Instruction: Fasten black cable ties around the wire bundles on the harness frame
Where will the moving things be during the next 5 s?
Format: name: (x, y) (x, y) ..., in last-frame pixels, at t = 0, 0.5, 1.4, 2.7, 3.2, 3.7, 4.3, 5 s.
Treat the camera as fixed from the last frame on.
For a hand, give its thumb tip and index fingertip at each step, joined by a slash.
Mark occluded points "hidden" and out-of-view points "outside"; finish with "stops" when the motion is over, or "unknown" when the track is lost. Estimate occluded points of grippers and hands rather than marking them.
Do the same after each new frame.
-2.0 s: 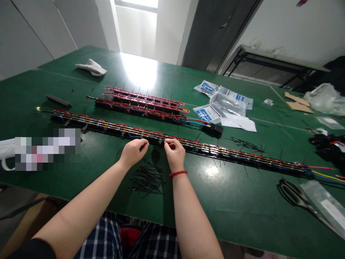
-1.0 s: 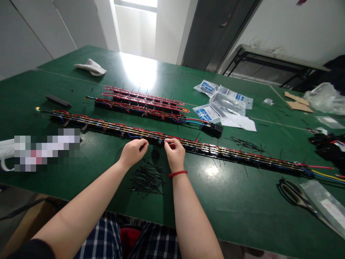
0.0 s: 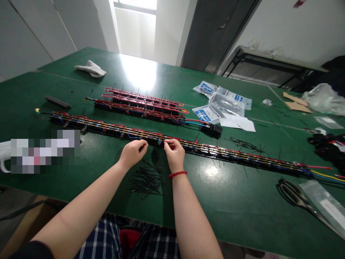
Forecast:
black cable tie: (163, 141) (163, 141) (164, 141) (161, 141) (160, 139) (158, 138) stops
left hand: (146, 145)/(147, 146) (146, 145)/(147, 146) (146, 145)/(147, 146) (148, 137)/(149, 138) (156, 130)/(154, 133) (157, 129)/(157, 131) (155, 130)/(158, 128) (155, 131)/(159, 130)
right hand: (165, 142)/(164, 142) (165, 142)/(165, 142) (165, 142)/(164, 142) (163, 143)/(160, 141) (162, 143)/(160, 141) (160, 140)/(158, 141) stops

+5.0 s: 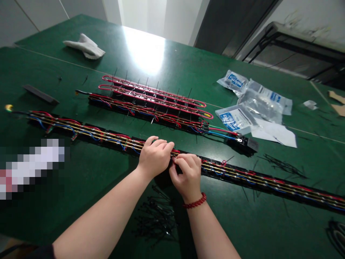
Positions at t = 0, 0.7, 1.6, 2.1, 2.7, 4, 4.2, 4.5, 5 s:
left hand: (169, 148)/(174, 147) (173, 151)/(177, 150) (174, 148)/(179, 139) (174, 148)/(178, 144) (175, 150)/(177, 145) (172, 152)/(176, 154) stops

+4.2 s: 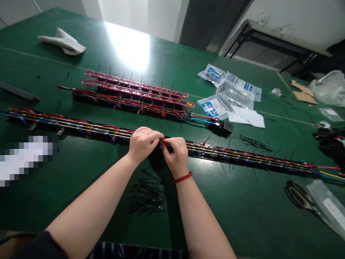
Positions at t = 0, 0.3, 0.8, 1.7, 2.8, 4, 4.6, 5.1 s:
black cable tie: (162, 141) (162, 141) (162, 141) (164, 141) (164, 141) (165, 134) stops
right hand: (164, 143)/(163, 143) (164, 142)/(163, 143) (164, 142)/(163, 143) (165, 142)/(163, 142) (166, 143)/(162, 142) (167, 132)/(165, 133) stops

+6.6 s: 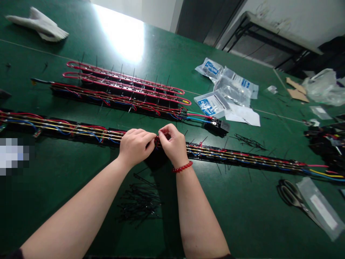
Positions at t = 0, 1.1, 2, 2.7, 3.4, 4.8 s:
left hand: (153, 138)/(155, 137) (152, 138)/(155, 137) (151, 138)/(156, 137) (151, 138)/(155, 137) (150, 139)/(154, 138) (134, 175)/(139, 170)
right hand: (160, 132)/(160, 134) (159, 131)/(157, 132) (161, 131)/(161, 133) (160, 130)/(161, 121) (162, 158)/(159, 150) (163, 168)/(160, 165)

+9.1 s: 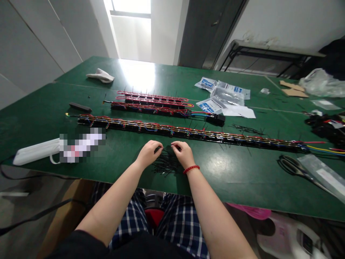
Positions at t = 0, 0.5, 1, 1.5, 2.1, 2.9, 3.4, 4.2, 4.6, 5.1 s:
black cable tie: (169, 146) (170, 144) (169, 143) (170, 144) (172, 146) (175, 145) (176, 144) (183, 143) stops
left hand: (162, 148)/(163, 148) (167, 142)/(168, 142) (166, 142)/(167, 142) (167, 144)/(168, 144) (168, 147)/(169, 147) (169, 146)/(171, 146) (169, 147)/(170, 148) (170, 147)/(171, 148) (167, 142)/(168, 142) (174, 140)/(172, 126)
right hand: (172, 146)/(171, 145) (173, 145)/(170, 145) (173, 145)/(171, 144) (173, 145)/(172, 145) (175, 144)/(174, 148) (180, 142)/(178, 145) (178, 142)/(177, 141) (185, 141)/(185, 141) stops

